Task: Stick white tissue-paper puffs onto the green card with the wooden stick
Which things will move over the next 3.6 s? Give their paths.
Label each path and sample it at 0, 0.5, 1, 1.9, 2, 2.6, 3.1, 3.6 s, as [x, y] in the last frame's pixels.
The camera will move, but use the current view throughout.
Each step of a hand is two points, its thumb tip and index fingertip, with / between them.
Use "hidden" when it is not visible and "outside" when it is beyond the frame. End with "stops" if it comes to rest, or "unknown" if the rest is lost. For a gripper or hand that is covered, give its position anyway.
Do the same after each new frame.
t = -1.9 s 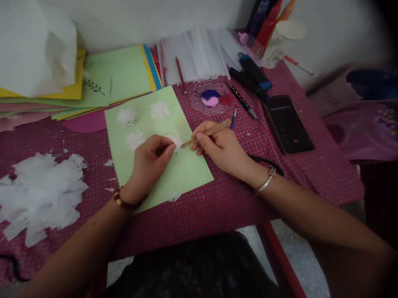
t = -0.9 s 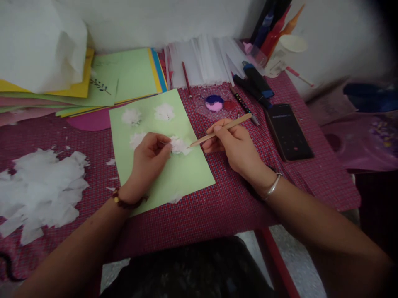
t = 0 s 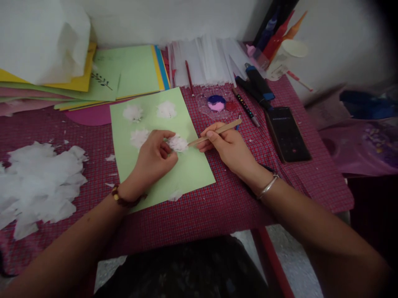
wooden stick: [215, 133] [213, 133] [214, 133] [213, 132] [214, 132] [216, 135] [226, 127] [224, 130]
left hand: [174, 154]/[175, 138] [175, 155]/[178, 138] [173, 154]/[185, 135] [181, 151]/[184, 140] [180, 150]/[185, 140] [173, 145]/[175, 135] [165, 155]/[166, 148] [180, 200]/[179, 200]
right hand: [205, 130]/[205, 137] [202, 130]/[201, 136] [204, 129]/[204, 137] [203, 131]/[202, 137] [205, 131]/[204, 137] [206, 132]/[206, 139] [216, 123]/[212, 132] [214, 123]/[212, 134]

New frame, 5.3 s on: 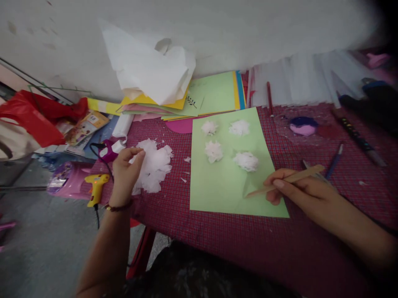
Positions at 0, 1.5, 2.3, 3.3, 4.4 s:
wooden stick: [285, 180] [300, 164] [296, 176] [317, 187] [307, 171]
left hand: [142, 155]/[142, 152] [239, 176]/[235, 179] [238, 180]/[231, 184] [243, 179]/[241, 173] [240, 180]/[239, 172]
right hand: [272, 179]/[269, 192] [292, 160]/[280, 162] [281, 176]/[283, 181] [285, 177]/[281, 187] [287, 166]/[276, 175]

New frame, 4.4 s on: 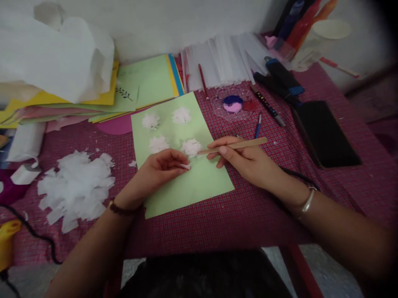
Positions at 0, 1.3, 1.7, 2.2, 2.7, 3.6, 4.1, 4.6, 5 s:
wooden stick: [233, 147] [233, 142] [234, 141] [226, 155] [227, 158] [222, 161] [233, 141] [228, 138] [230, 137]
small white tissue piece: [185, 166] [195, 161] [194, 160] [196, 171] [207, 167] [195, 161] [173, 147] [186, 168] [197, 162]
left hand: [187, 171]/[186, 163] [197, 164]/[192, 164] [196, 165]/[194, 158] [200, 167]/[194, 166] [200, 169]/[200, 160] [199, 162]/[198, 158] [177, 147]/[173, 148] [187, 173]/[185, 175] [196, 164]/[195, 168]
right hand: [217, 146]/[212, 158] [219, 144]/[216, 150] [221, 144]/[218, 150] [216, 159]/[212, 160] [213, 169]/[218, 165] [212, 170]/[212, 167] [222, 137]/[219, 145] [221, 135]/[216, 138] [221, 136]/[215, 140]

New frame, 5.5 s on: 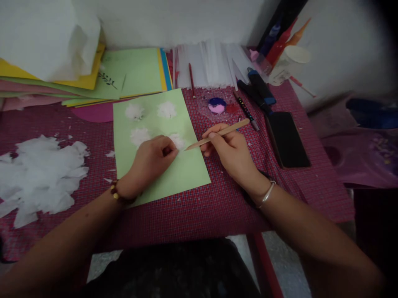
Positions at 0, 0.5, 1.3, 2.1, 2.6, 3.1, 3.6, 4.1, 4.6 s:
wooden stick: [218, 135] [210, 144] [200, 158] [202, 157] [218, 140] [206, 134] [208, 137] [209, 137] [216, 133]
left hand: [173, 152]/[173, 155] [174, 150]/[173, 153] [174, 180]/[178, 169] [173, 180]/[178, 169] [162, 153]/[164, 133] [176, 155]/[174, 122] [176, 168]/[167, 140] [171, 172]/[175, 145] [175, 126]/[171, 130]
right hand: [207, 132]/[203, 138] [200, 144]/[194, 148] [194, 156]/[185, 158] [193, 155]/[187, 156] [205, 131]/[201, 131] [198, 130]/[192, 132] [193, 135]/[191, 133] [197, 133]/[191, 133] [202, 129]/[197, 130]

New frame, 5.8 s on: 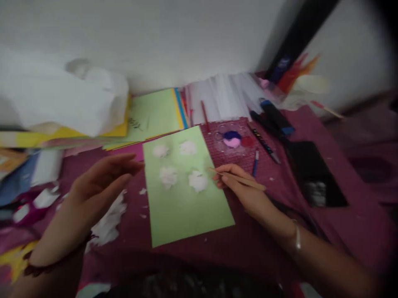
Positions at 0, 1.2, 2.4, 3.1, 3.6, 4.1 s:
wooden stick: [236, 178] [236, 184] [246, 182] [225, 212] [224, 207] [223, 207]
left hand: [136, 173]/[139, 157] [148, 219]/[154, 216] [112, 212]/[111, 214] [204, 206]/[204, 211] [202, 214]/[205, 211] [199, 207]/[200, 218]
right hand: [223, 175]/[219, 174] [219, 180]/[216, 178] [227, 175]/[220, 174] [208, 219]/[215, 212] [211, 211]/[215, 209] [212, 213]/[213, 208]

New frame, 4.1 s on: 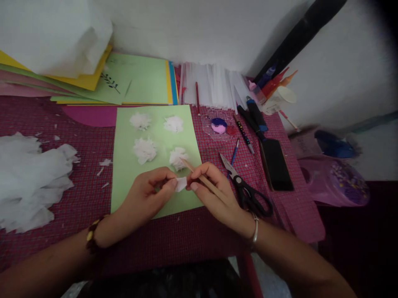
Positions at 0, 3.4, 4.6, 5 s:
wooden stick: [204, 180] [206, 127] [206, 129] [205, 130]
small white tissue piece: [181, 184] hidden [169, 185] [171, 187]
right hand: [191, 185]/[193, 180] [192, 129]/[193, 139] [195, 129]/[195, 139] [193, 132]/[191, 142]

